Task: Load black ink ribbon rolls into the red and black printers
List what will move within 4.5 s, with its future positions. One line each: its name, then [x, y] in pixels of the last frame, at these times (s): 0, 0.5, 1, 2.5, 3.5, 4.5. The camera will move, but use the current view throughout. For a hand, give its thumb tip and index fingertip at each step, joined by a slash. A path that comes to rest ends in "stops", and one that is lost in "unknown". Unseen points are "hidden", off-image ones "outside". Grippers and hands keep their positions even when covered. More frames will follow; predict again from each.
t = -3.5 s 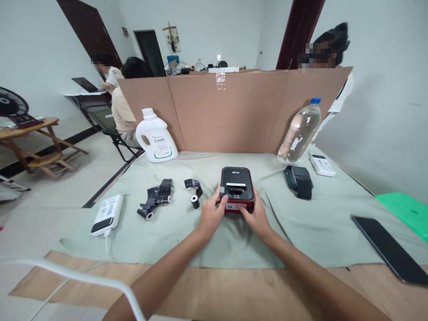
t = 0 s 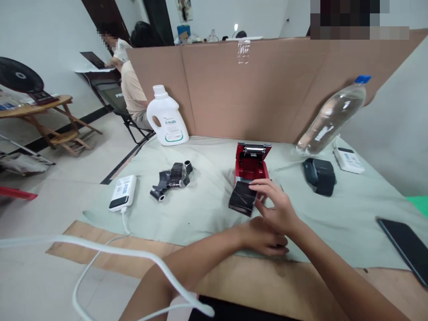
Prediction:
red printer with black lid: [252, 171] [252, 171] [252, 171] [256, 174] [253, 178] [224, 139]
black ribbon roll: [243, 194] [265, 208] [258, 188] [258, 193] [254, 189] [225, 152]
left hand: [286, 253]/[278, 247] [260, 196]/[257, 193] [260, 205]/[245, 185] [249, 203]/[255, 199] [239, 173]/[237, 170] [212, 143]/[213, 131]
right hand: [257, 197]/[248, 191] [281, 206]/[273, 202] [260, 181]/[251, 175] [267, 173]/[266, 162] [266, 176]/[264, 165] [230, 157]/[232, 139]

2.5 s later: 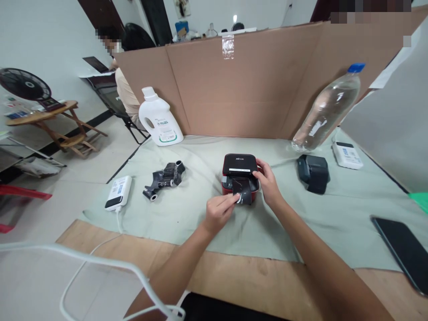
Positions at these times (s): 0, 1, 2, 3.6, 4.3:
red printer with black lid: [239, 173] [239, 176] [212, 138] [171, 147] [171, 147]
small black printer: [313, 172] [313, 172] [313, 172] [311, 172] [263, 177]
black ribbon roll: [243, 192] [240, 188] [209, 151] [166, 150] [166, 150]
left hand: [233, 201]/[240, 197] [226, 172]/[226, 168] [197, 143]/[200, 131] [171, 188]/[175, 184] [180, 175]/[180, 176]
right hand: [253, 172]/[254, 159] [253, 174]/[253, 163] [216, 157]/[219, 138] [308, 167]/[329, 161] [253, 177]/[266, 157]

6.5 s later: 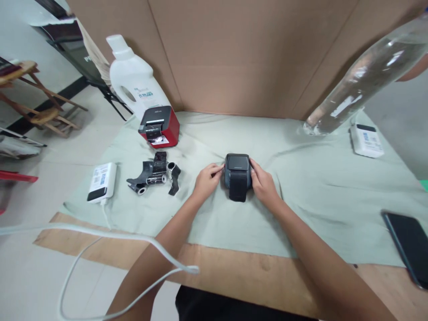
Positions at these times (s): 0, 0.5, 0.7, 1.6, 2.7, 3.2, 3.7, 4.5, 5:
black ribbon roll: [237, 186] [237, 186] [237, 186] [237, 186] [218, 159] [172, 186] [137, 205] stops
black ribbon roll: [158, 169] [158, 169] [158, 169] [158, 169] [158, 169] [158, 169] [154, 171] [228, 151] [226, 156]
right hand: [252, 169]/[247, 158] [253, 169]/[248, 158] [253, 169]/[247, 158] [252, 170]/[248, 156] [218, 153]/[218, 150] [135, 207]/[131, 203] [156, 182]/[158, 175] [230, 169]/[230, 158] [232, 172]/[224, 165]

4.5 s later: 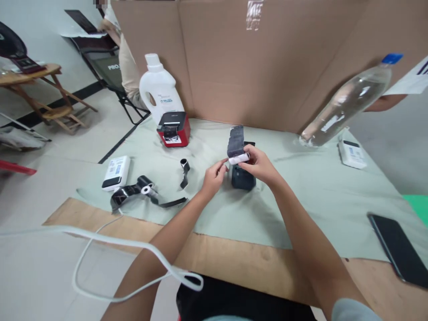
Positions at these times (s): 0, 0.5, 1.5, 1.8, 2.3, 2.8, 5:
small black printer: [243, 176] [243, 176] [245, 173] [243, 173] [242, 173] [242, 176] [322, 166]
black ribbon roll: [237, 150] [233, 156] [241, 174] [243, 176] [243, 182] [244, 186] [334, 175]
left hand: [226, 166]/[230, 161] [230, 165]/[231, 164] [238, 174]/[241, 172] [240, 178]/[244, 173] [238, 182]/[246, 182] [237, 187]/[243, 189] [163, 130]/[161, 127]
right hand: [239, 164]/[239, 156] [239, 169]/[232, 163] [256, 166]/[244, 160] [252, 158]/[249, 153] [250, 164]/[244, 161] [241, 167]/[244, 159] unknown

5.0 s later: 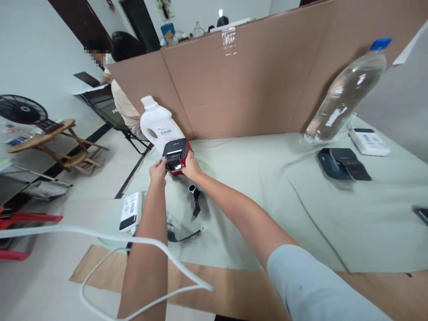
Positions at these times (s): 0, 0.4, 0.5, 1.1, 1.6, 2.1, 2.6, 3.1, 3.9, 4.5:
red printer with black lid: [177, 156] [224, 159] [244, 169] [267, 194] [266, 192] [265, 194] stops
black ribbon roll: [174, 161] [221, 170] [238, 177] [260, 199] [259, 198] [258, 198] [258, 198] [258, 197] stops
left hand: [167, 160]/[164, 157] [203, 161]/[201, 154] [220, 168]/[219, 161] [239, 188]/[241, 186] [239, 186]/[235, 187] stops

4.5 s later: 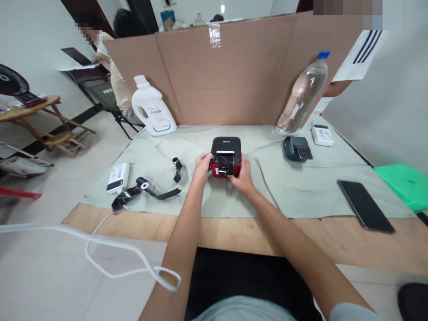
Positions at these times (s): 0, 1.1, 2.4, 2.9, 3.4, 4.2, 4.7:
black ribbon roll: [225, 164] [227, 159] [163, 170] [159, 168] stops
black ribbon roll: [149, 187] [149, 187] [149, 187] [152, 189] [217, 135] [228, 159] [227, 160]
left hand: [215, 155]/[210, 159] [210, 155]/[210, 160] [208, 153]/[209, 156] [210, 155]/[211, 158] [210, 154]/[211, 158] [221, 167]/[225, 160] [222, 168]/[225, 166]
right hand: [226, 171]/[239, 152] [230, 155]/[227, 155] [155, 161]/[158, 157] [143, 190]/[146, 187] [215, 141]/[214, 137] [232, 144]/[233, 145] [235, 145]/[235, 139]

